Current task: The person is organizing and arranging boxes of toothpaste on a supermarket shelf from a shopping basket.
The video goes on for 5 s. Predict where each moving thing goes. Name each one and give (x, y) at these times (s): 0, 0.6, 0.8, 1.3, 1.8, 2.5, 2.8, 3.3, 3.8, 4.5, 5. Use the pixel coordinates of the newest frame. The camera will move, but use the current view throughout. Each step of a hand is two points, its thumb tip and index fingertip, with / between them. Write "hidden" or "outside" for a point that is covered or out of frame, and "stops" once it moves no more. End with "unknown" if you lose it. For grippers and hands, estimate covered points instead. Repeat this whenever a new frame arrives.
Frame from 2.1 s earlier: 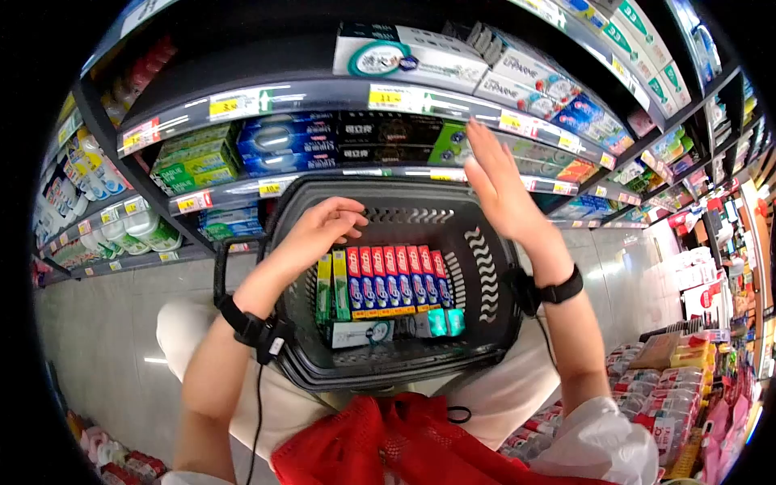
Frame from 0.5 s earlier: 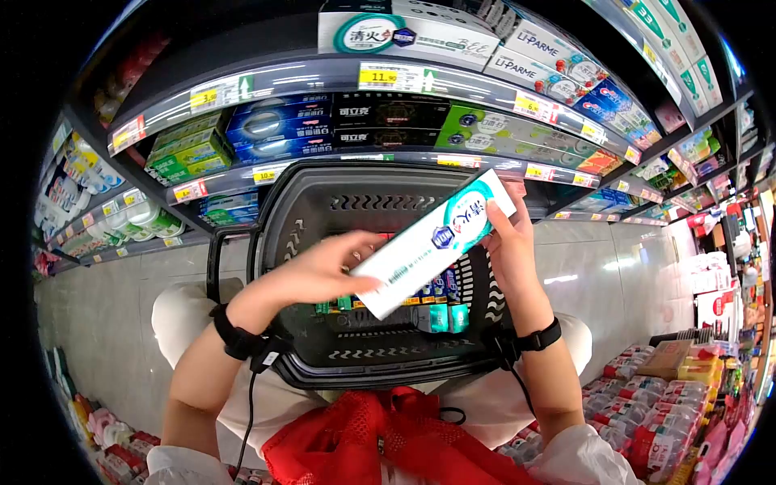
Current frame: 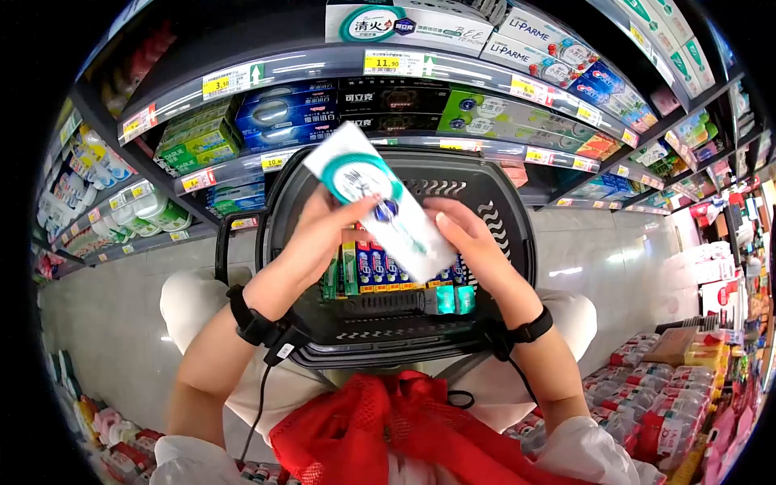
white and teal toothpaste box: (381, 201) (426, 194) (425, 200) (426, 189) (426, 193) (440, 196) (436, 194) (425, 191) (421, 194) (396, 190) (370, 26)
left hand: (372, 194)/(366, 181) (357, 197)/(348, 160) (353, 208)/(348, 164) (352, 181)/(347, 164) (353, 185)/(347, 168) (360, 205)/(357, 166) (359, 191)/(354, 165) (350, 171)/(347, 176) (355, 176)/(353, 188) (367, 205)/(352, 161) (220, 111)/(212, 80)
right hand: (435, 216)/(427, 199) (507, 182)/(484, 174) (502, 192)/(483, 184) (516, 183)/(493, 175) (513, 186)/(491, 180) (534, 184)/(510, 170) (531, 182)/(504, 170) (517, 186)/(493, 181) (510, 188)/(487, 184) (457, 217)/(487, 173) (425, 44)/outside

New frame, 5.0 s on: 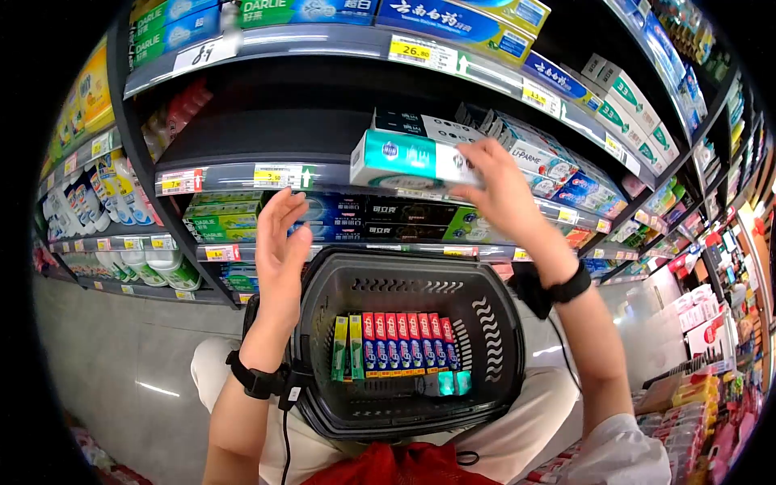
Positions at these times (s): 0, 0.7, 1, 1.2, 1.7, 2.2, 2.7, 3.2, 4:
white and teal toothpaste box: (415, 162) (428, 141) (425, 146) (428, 147) stops
white and teal toothpaste box: (444, 383) (444, 383) (444, 383) (444, 383) (444, 383) (444, 383) (444, 383) (427, 350) (398, 288)
left hand: (306, 223)/(290, 186) (289, 219)/(299, 193) (296, 220)/(308, 196) (302, 220)/(313, 198) unknown
right hand: (457, 188)/(460, 149) (450, 149)/(444, 117) (438, 144)/(447, 110) (408, 108)/(427, 87) (403, 111)/(422, 100) (439, 149)/(439, 129) (556, 254)/(533, 254) (593, 260)/(572, 258) (502, 273)/(481, 273)

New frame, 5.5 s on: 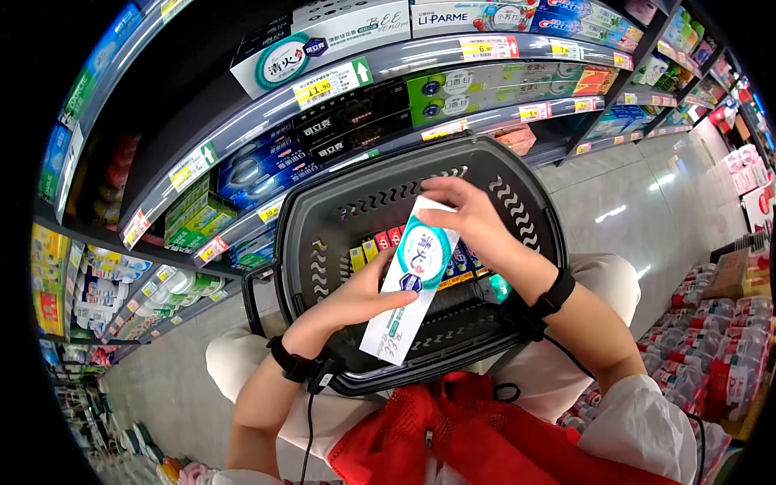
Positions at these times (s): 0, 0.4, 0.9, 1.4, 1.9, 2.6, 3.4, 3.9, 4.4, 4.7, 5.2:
white and teal toothpaste box: (410, 280) (353, 229) (379, 200) (387, 211) (401, 212) (392, 201) (394, 258) (387, 218) (361, 198) (360, 199) (365, 207)
left hand: (416, 295)/(409, 248) (340, 220)/(351, 208) (314, 213)/(304, 194) (329, 229)/(305, 196) (328, 213)/(337, 210) (292, 200)/(333, 203) (351, 227)/(381, 224) (312, 194)/(344, 193) (273, 205)/(289, 182) (279, 206)/(284, 183) (301, 214)/(290, 188)
right hand: (427, 202)/(427, 181) (397, 266)/(396, 240) (447, 172)/(448, 157) (437, 199)/(445, 164) (457, 165)/(455, 158) (445, 186)/(452, 163) (422, 287)/(412, 260) (436, 242)/(438, 188) (441, 218)/(445, 170) (452, 193)/(449, 163) (456, 180)/(437, 180)

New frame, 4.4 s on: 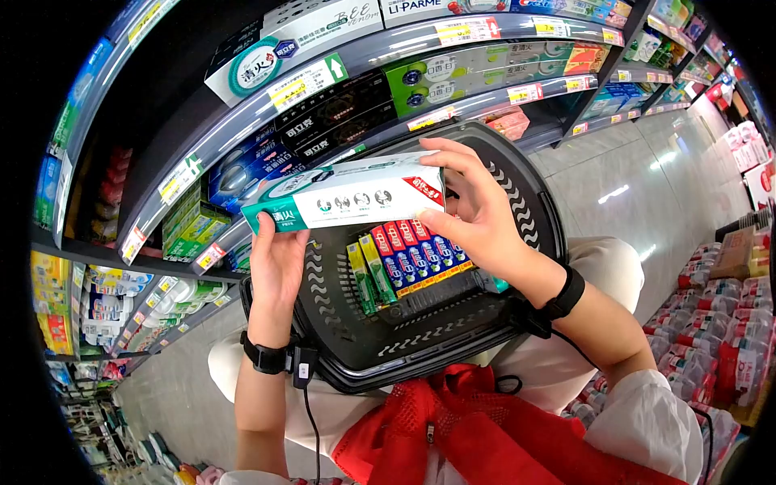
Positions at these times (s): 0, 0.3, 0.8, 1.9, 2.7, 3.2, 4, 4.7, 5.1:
white and teal toothpaste box: (346, 194) (345, 195) (352, 202) (382, 194) (212, 79) (220, 21) outside (272, 2) (272, 2)
left hand: (256, 209)/(272, 184) (261, 210)/(267, 186) (284, 216)/(273, 190) (293, 212)/(319, 207) (177, 218)/(187, 193) (178, 215)/(191, 190) (182, 215)/(201, 187) (245, 202)/(266, 182) (413, 280)/(418, 262)
right hand: (421, 210)/(422, 160) (433, 183)/(428, 152) (440, 168)/(423, 170) (449, 153)/(439, 154) (276, 29)/(223, 17) outside outside (325, 1)/outside (631, 83)/(614, 64)

